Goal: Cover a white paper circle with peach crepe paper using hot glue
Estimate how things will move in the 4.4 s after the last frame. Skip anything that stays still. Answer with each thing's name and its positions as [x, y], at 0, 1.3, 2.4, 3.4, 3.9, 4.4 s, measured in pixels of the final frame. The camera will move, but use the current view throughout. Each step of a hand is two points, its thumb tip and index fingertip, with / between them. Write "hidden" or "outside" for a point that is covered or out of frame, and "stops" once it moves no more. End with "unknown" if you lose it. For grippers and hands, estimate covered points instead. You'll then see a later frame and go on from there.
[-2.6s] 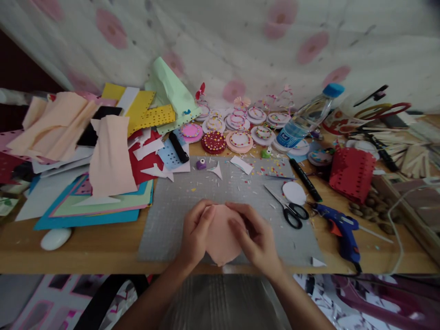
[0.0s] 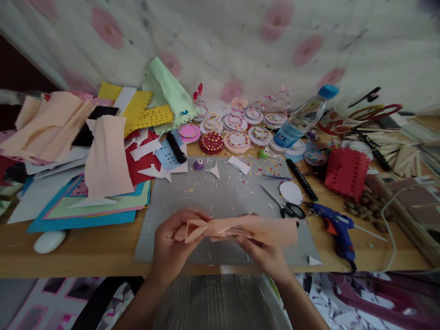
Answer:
peach crepe-paper-wrapped circle: [225, 230] [226, 232] [232, 217] [221, 219] [219, 214] [219, 215]
blue hot glue gun: [338, 225] [338, 225] [357, 228] [252, 192] [240, 180] [277, 202]
left hand: [206, 227]/[203, 228] [214, 232]/[221, 221] [224, 210]/[227, 198] [200, 212]/[209, 211] [229, 234]/[208, 196] [215, 229]/[200, 189]
right hand: [235, 238]/[227, 227] [240, 234]/[234, 230] [325, 238]/[337, 241] [242, 207]/[250, 208] [238, 198]/[238, 205] [269, 222]/[279, 227]

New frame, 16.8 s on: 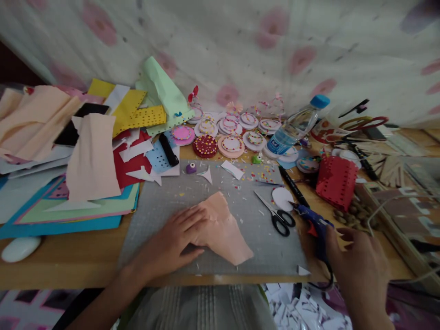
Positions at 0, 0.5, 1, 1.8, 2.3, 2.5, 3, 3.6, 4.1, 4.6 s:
peach crepe-paper-wrapped circle: [219, 228] [221, 236] [218, 238] [214, 238] [215, 241] [219, 242] [216, 241] [205, 235] [194, 234] [202, 237]
left hand: [199, 246]/[214, 218] [206, 255]/[217, 233] [209, 257]/[215, 234] [211, 255]/[211, 215] [214, 267]/[208, 216] [213, 264]/[210, 222] [211, 264]/[214, 228] [211, 264]/[210, 233] [198, 275]/[205, 267] [202, 270]/[210, 256]
right hand: [324, 227]/[330, 235] [230, 221]/[234, 229] [219, 217]/[214, 220] [204, 251]/[199, 237] [248, 240]/[244, 227] [253, 239]/[256, 234] [232, 238]/[239, 256] [202, 243]/[204, 256] [203, 239]/[201, 255] [224, 208]/[239, 224]

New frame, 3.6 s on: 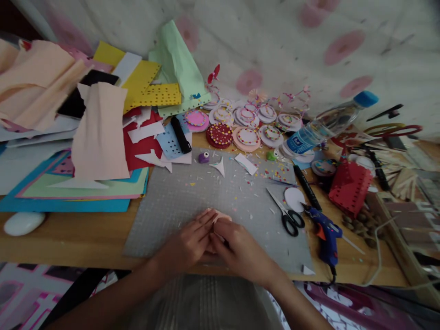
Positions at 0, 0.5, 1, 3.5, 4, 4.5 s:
peach crepe-paper-wrapped circle: [217, 227] [207, 226] [213, 229] [200, 224] hidden hidden
left hand: [221, 256]/[221, 226] [212, 267]/[219, 260] [212, 262]/[219, 248] [248, 248]/[250, 219] [244, 245]/[237, 204] [238, 245]/[236, 202]
right hand: [213, 235]/[217, 249] [216, 232]/[213, 248] [244, 204]/[258, 221] [176, 291]/[182, 296] [163, 271]/[170, 241] [162, 267]/[174, 245]

